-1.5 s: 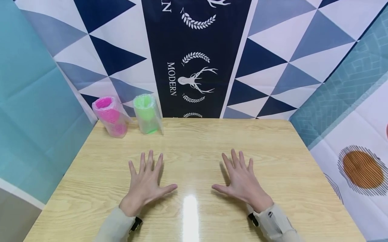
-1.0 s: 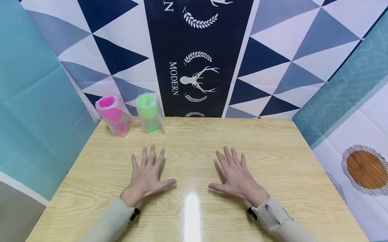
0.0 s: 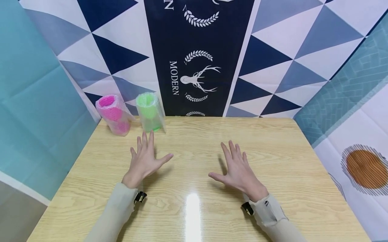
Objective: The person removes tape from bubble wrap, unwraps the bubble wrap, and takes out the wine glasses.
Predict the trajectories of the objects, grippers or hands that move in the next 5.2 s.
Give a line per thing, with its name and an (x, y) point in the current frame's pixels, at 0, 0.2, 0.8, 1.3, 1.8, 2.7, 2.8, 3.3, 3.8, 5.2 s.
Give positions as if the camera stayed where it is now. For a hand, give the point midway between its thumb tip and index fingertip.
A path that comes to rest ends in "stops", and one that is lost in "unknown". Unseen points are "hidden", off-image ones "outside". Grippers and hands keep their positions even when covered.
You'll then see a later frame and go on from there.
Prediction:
green wine glass in bubble wrap: (150, 112) (150, 112) (150, 112) (150, 112) (150, 112) (150, 112) (150, 112) (150, 112) (150, 112) (164, 128)
left hand: (168, 142) (166, 138) (161, 127) (156, 119) (153, 110) (153, 106) (153, 105) (153, 102) (151, 100) (165, 118)
right hand: (222, 159) (221, 158) (211, 156) (201, 155) (197, 152) (194, 153) (192, 153) (191, 152) (189, 152) (187, 139)

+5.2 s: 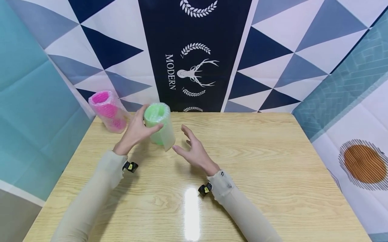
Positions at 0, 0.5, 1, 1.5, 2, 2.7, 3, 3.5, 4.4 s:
green wine glass in bubble wrap: (160, 124) (167, 131) (175, 136) (179, 139) (181, 142) (185, 146) (186, 147) (188, 150) (191, 153)
left hand: (162, 114) (170, 121) (176, 127) (180, 130) (182, 133) (187, 138) (188, 139) (189, 142) (194, 146)
right hand: (184, 135) (186, 130) (187, 130) (190, 132) (193, 136) (197, 141) (198, 141) (200, 145) (204, 148)

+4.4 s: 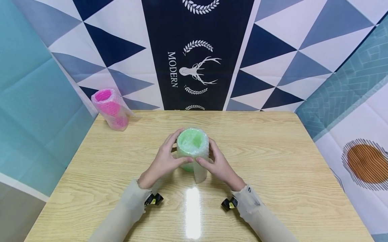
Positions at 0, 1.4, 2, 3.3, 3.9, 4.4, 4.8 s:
green wine glass in bubble wrap: (193, 151) (197, 155) stops
left hand: (195, 144) (198, 146) (196, 145) (199, 162) stops
right hand: (206, 147) (210, 151) (211, 153) (211, 154) (211, 153) (215, 147) (209, 154)

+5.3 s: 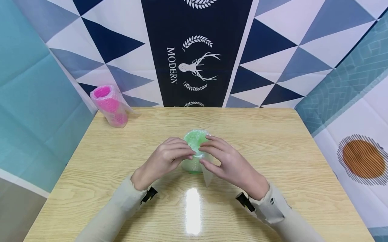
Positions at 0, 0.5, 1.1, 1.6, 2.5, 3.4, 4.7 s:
right hand: (206, 156) (207, 155) (213, 150) (217, 147) (232, 143) (236, 144) (219, 152)

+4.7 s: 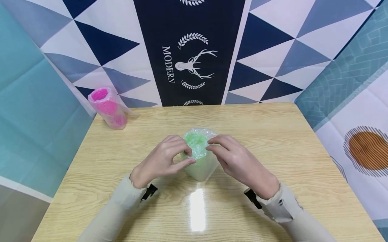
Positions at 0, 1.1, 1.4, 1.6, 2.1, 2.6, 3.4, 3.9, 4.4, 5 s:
right hand: (218, 150) (213, 152) (212, 152) (214, 153) (221, 150) (226, 148) (224, 152) (224, 153) (222, 153) (223, 136)

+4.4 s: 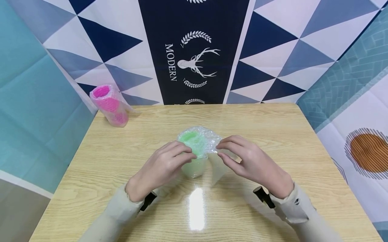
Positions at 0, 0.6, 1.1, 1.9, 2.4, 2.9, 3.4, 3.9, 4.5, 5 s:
green wine glass in bubble wrap: (194, 153) (194, 152) (196, 148) (198, 144) stops
left hand: (198, 158) (198, 155) (201, 151) (204, 144) (206, 141) stops
right hand: (224, 152) (225, 135) (220, 132) (214, 134) (217, 131) (219, 127) (227, 113) (245, 97) (256, 98) (255, 104)

